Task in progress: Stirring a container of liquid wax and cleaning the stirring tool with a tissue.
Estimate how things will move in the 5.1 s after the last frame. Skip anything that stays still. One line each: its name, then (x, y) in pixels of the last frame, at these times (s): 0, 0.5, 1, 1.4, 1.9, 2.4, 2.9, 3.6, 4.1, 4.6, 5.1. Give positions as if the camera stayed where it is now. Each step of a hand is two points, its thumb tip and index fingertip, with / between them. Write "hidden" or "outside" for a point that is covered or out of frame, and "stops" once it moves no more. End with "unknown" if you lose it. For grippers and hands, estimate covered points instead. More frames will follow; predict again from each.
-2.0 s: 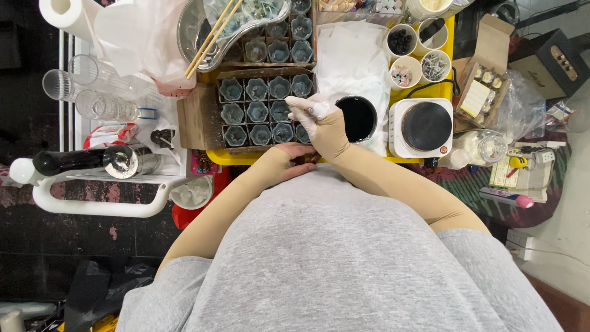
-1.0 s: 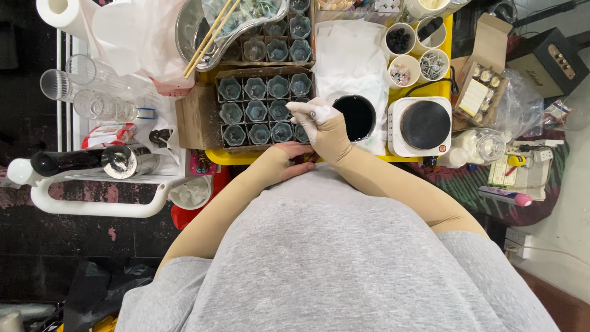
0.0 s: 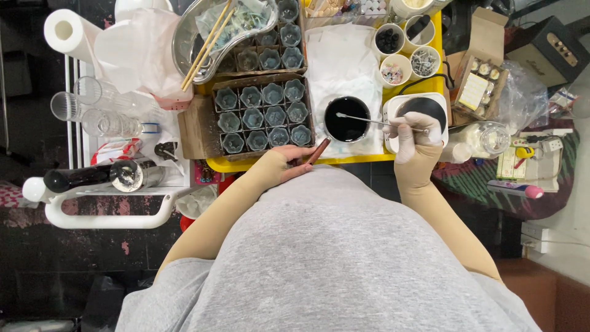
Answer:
long thin metal stirring spoon: (380, 122) (360, 128) (361, 131) (376, 129) (392, 120) (385, 131) (377, 117) (377, 115) (319, 84) (291, 90) (292, 87)
right hand: (404, 124)/(410, 118) (359, 135)/(355, 130) (358, 139)/(354, 136) (386, 127)/(383, 122) (427, 124)/(430, 113) (391, 131)/(390, 121) (378, 117)/(375, 110) (376, 110)/(373, 99) (333, 74)/(325, 74) (286, 88)/(284, 88) (288, 87)/(287, 88)

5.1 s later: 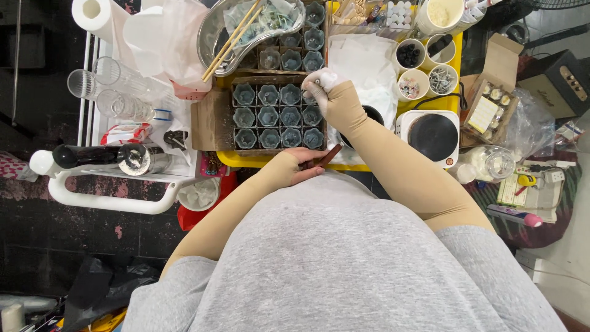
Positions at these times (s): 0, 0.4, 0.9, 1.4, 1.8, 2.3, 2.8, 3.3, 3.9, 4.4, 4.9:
long thin metal stirring spoon: (313, 87) (319, 82) (330, 78) (323, 84) (323, 84) (326, 81) (326, 81) (330, 81) (401, 126) (398, 132) (399, 133)
right hand: (308, 86)/(307, 87) (318, 77)/(312, 77) (342, 70)/(333, 68) (325, 79)/(318, 79) (324, 80)/(318, 81) (327, 77)/(321, 79) (329, 74)/(322, 77) (341, 70)/(333, 73) (447, 125)/(436, 120) (434, 132)/(425, 128) (434, 133)/(424, 128)

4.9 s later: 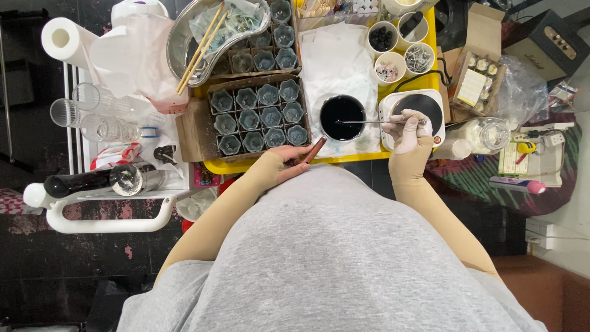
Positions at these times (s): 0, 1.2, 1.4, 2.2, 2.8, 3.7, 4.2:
long thin metal stirring spoon: (380, 122) (372, 116) (376, 121) (366, 120) (365, 122) (375, 127) (376, 116)
right hand: (414, 117)/(405, 114) (397, 113)/(388, 111) (395, 112)/(388, 109) (371, 120)/(366, 119) (370, 126)/(365, 123) (389, 130)/(384, 125) (402, 114)/(396, 107)

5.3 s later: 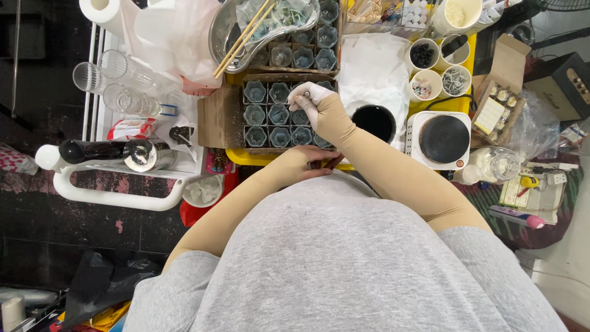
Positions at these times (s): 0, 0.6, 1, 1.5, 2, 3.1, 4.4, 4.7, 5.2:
long thin metal stirring spoon: (302, 97) (304, 98) (305, 94) (315, 89) (389, 100) (408, 125) (431, 126) (427, 128) (396, 135)
right hand: (297, 98)/(293, 98) (299, 101)/(296, 103) (303, 93)/(298, 95) (316, 82)/(311, 87) (447, 89)/(436, 85) (437, 124)/(430, 118) (484, 133)/(472, 126) (474, 133)/(462, 127) (426, 132)/(417, 130)

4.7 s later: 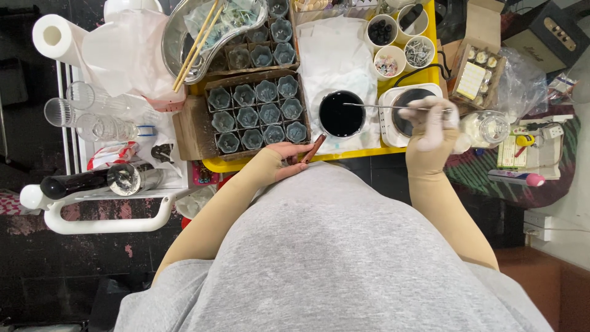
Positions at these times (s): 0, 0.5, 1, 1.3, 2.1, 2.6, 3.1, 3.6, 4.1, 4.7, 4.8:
long thin metal stirring spoon: (395, 107) (368, 119) (371, 115) (380, 108) (402, 110) (367, 125) (351, 112) (368, 119) (319, 126) (255, 127) (255, 127)
left hand: (305, 169)/(316, 147) (305, 170)/(315, 147) (305, 171)/(314, 148) (305, 171)/(315, 148) (305, 171)/(314, 148) (305, 170)/(314, 147) (305, 170)/(314, 146) (305, 168)/(314, 146) (306, 168)/(314, 145) (303, 168)/(304, 157) (303, 168)/(303, 158)
right hand: (440, 105)/(429, 101) (396, 111)/(387, 110) (402, 105)/(392, 104) (409, 101)/(400, 98) (449, 107)/(438, 102) (369, 128)/(365, 122) (351, 114)/(346, 107) (374, 123)/(370, 117) (330, 124)/(320, 122) (254, 132)/(249, 132) (255, 131)/(250, 130)

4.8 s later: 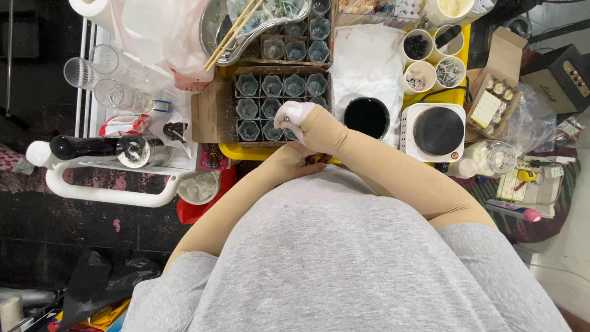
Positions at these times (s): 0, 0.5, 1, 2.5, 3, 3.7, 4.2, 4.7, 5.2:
long thin metal stirring spoon: (284, 121) (289, 118) (296, 108) (401, 127) (402, 128) (402, 128) (412, 121) (399, 125) (393, 123)
left hand: (323, 168)/(324, 159) (324, 168)/(322, 160) (324, 169)/(328, 155) (322, 167)/(332, 147) stops
right hand: (283, 125)/(279, 123) (286, 121)/(282, 120) (291, 108)/(288, 109) (438, 129)/(433, 120) (436, 129)/(430, 121) (435, 129)/(429, 121) (456, 124)/(449, 116) (419, 118)/(413, 113) (400, 121)/(395, 118)

